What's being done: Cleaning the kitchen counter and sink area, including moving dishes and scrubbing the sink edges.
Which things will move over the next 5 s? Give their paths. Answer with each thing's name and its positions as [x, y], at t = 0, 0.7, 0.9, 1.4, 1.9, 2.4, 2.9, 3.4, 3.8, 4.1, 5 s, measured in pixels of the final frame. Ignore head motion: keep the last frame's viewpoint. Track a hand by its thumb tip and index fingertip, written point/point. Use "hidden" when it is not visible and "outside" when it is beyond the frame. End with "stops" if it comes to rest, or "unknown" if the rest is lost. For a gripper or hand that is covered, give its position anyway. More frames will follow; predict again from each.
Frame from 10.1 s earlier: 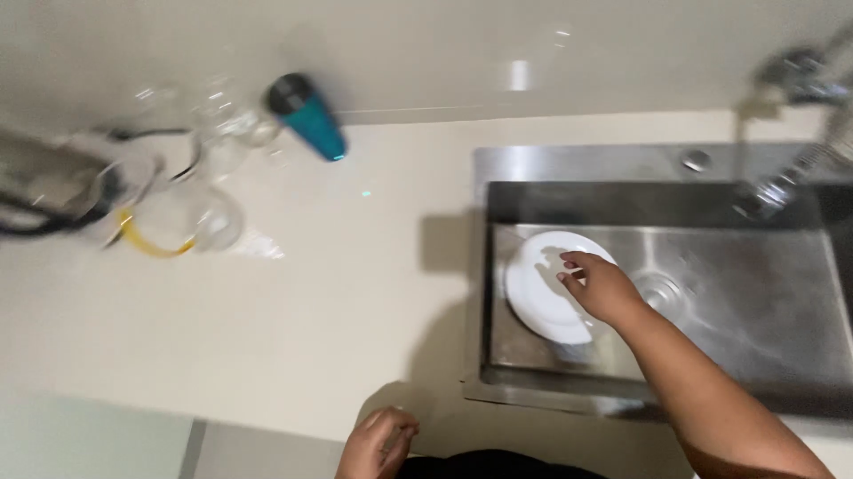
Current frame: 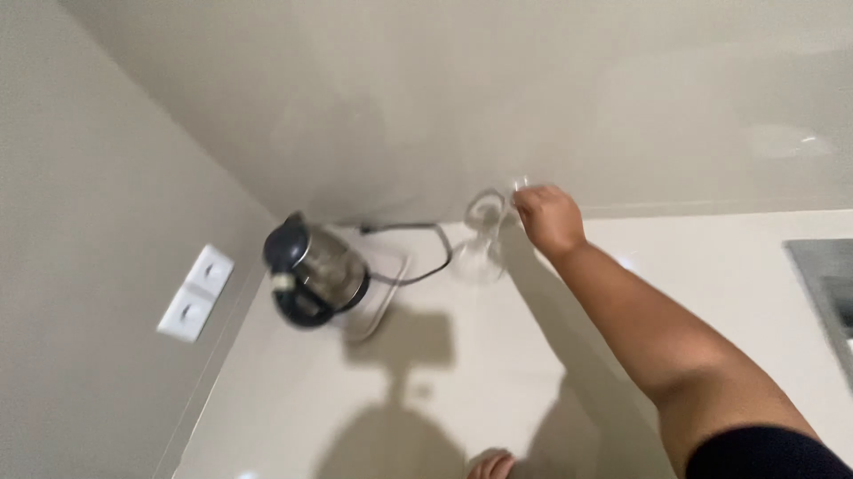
clear stemmed glass: [485, 232] [626, 453] [662, 466] outside outside outside outside outside outside outside hidden
left hand: [519, 467]/[511, 450] [671, 465]/[665, 425] [728, 472]/[734, 474] outside outside [842, 477]/[832, 399] [819, 477]/[806, 401] outside/[819, 410] outside/[789, 419] outside/[670, 440] [347, 456]/[319, 424]
right hand: [521, 203]/[518, 204] [685, 429]/[670, 435] [752, 467]/[728, 463] outside outside outside outside outside outside outside [292, 328]/[308, 293]

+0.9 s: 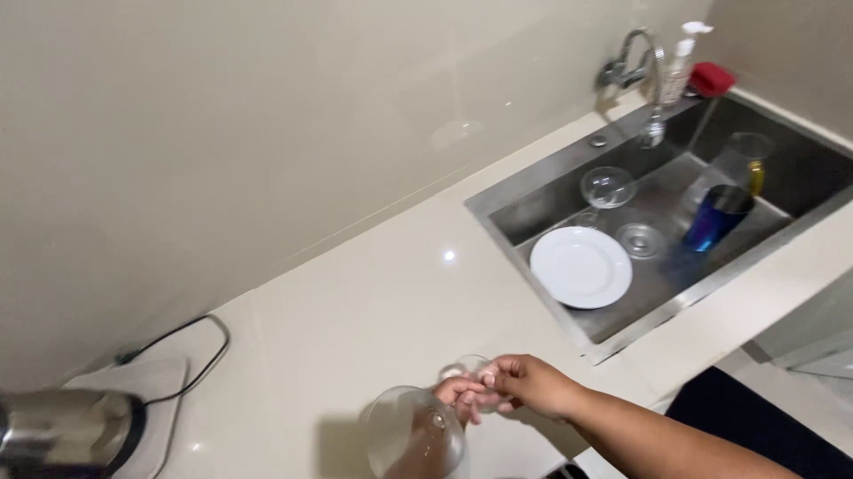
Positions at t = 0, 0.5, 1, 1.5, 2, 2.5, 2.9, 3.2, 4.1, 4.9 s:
clear stemmed glass: [429, 423] [652, 288] [655, 238] [637, 241] [617, 258] [578, 275] [570, 279] [573, 292] hidden hidden
steel electric kettle: [60, 434] [60, 434] [60, 434] [60, 434] [60, 434] [60, 434] [60, 434] [60, 434] [60, 434] [26, 374]
beige plastic tray: [149, 410] [149, 410] [149, 410] [149, 410] [149, 410] [149, 410] [149, 410] [149, 410] [149, 410] [34, 432]
left hand: [473, 394]/[481, 391] [588, 300]/[600, 256] [557, 332]/[524, 283] [534, 348]/[498, 303] [527, 355]/[492, 311] [530, 357]/[496, 315] [520, 371]/[487, 331] [467, 433]/[427, 398] outside [74, 474]/[72, 448]
right hand: [490, 377]/[481, 383] [661, 273]/[646, 267] [688, 232]/[691, 226] [660, 234]/[658, 235] [640, 253]/[638, 251] [597, 273]/[591, 270] [584, 273]/[584, 266] [569, 223]/[579, 203] outside [33, 407]/[56, 381]

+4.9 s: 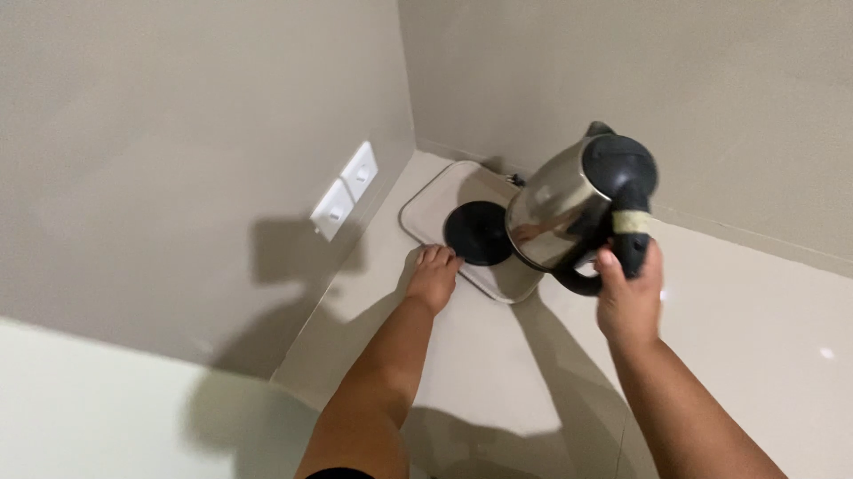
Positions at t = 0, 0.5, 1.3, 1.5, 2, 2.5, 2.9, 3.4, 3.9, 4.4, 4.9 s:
steel electric kettle: [581, 206] [651, 277] [530, 403] [535, 405] [533, 416] [557, 442] stops
black kettle base with cord: [478, 233] [491, 311] [500, 438] [500, 438] [533, 398] [560, 364] [533, 357] [558, 392] [533, 386] [453, 351] [448, 400]
beige plastic tray: [469, 229] [489, 310] [505, 427] [507, 425] [519, 433] stops
left hand: [447, 278]/[458, 257] [499, 376]/[500, 372] [465, 443]/[458, 401] [471, 433]/[456, 386] [469, 428]/[448, 382] [458, 423]/[438, 369] [419, 390]/[406, 346] [474, 318]/[466, 269] [392, 304]/[389, 296] [412, 454]/[407, 461] [475, 444]/[471, 440]
right hand: [601, 250]/[618, 240] [723, 363]/[723, 345] [585, 438]/[586, 408] [581, 441]/[585, 423] [580, 439]/[586, 403] [643, 332]/[673, 316] [629, 301]/[623, 294] [576, 297]/[563, 293] [541, 320]/[533, 293] [601, 433]/[593, 413] outside/[529, 458]

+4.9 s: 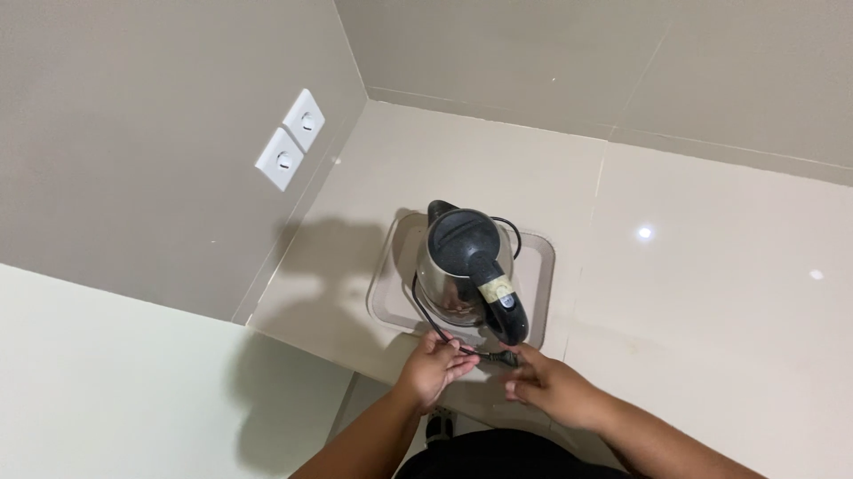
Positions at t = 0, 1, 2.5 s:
steel electric kettle: [465, 262] [460, 279] [309, 217]
black kettle base with cord: [429, 309] [447, 324] [362, 270]
beige plastic tray: [461, 285] [459, 302] [321, 269]
left hand: [456, 342]/[453, 340] [388, 328]/[359, 313] [353, 326]/[355, 330]
right hand: [512, 385]/[500, 342] [550, 333]/[567, 299] [485, 265]/[487, 242]

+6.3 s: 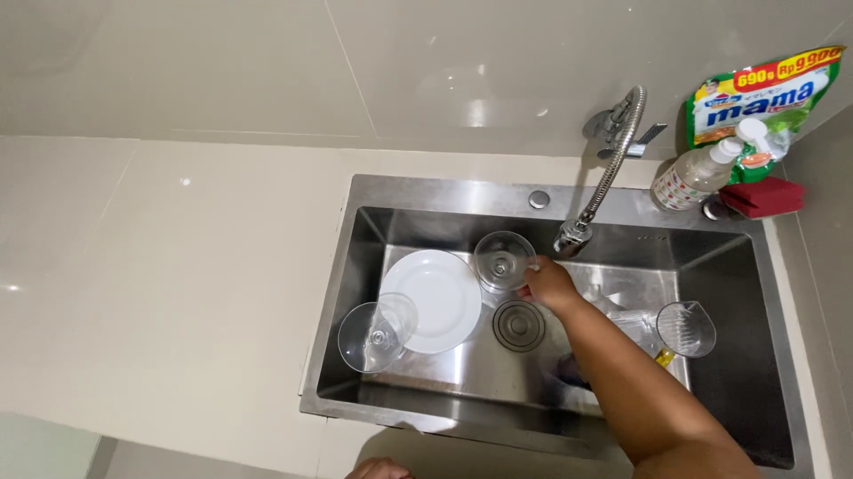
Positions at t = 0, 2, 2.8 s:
clear pitcher with yellow handle: [660, 333] [649, 325] [696, 328]
clear stemmed glass: [503, 263] [672, 271] [672, 271]
left hand: [410, 470]/[400, 474] [397, 462]/[388, 461] [411, 471]/[407, 471]
right hand: [527, 268]/[525, 261] [692, 328]/[697, 329] [605, 328]/[603, 305]

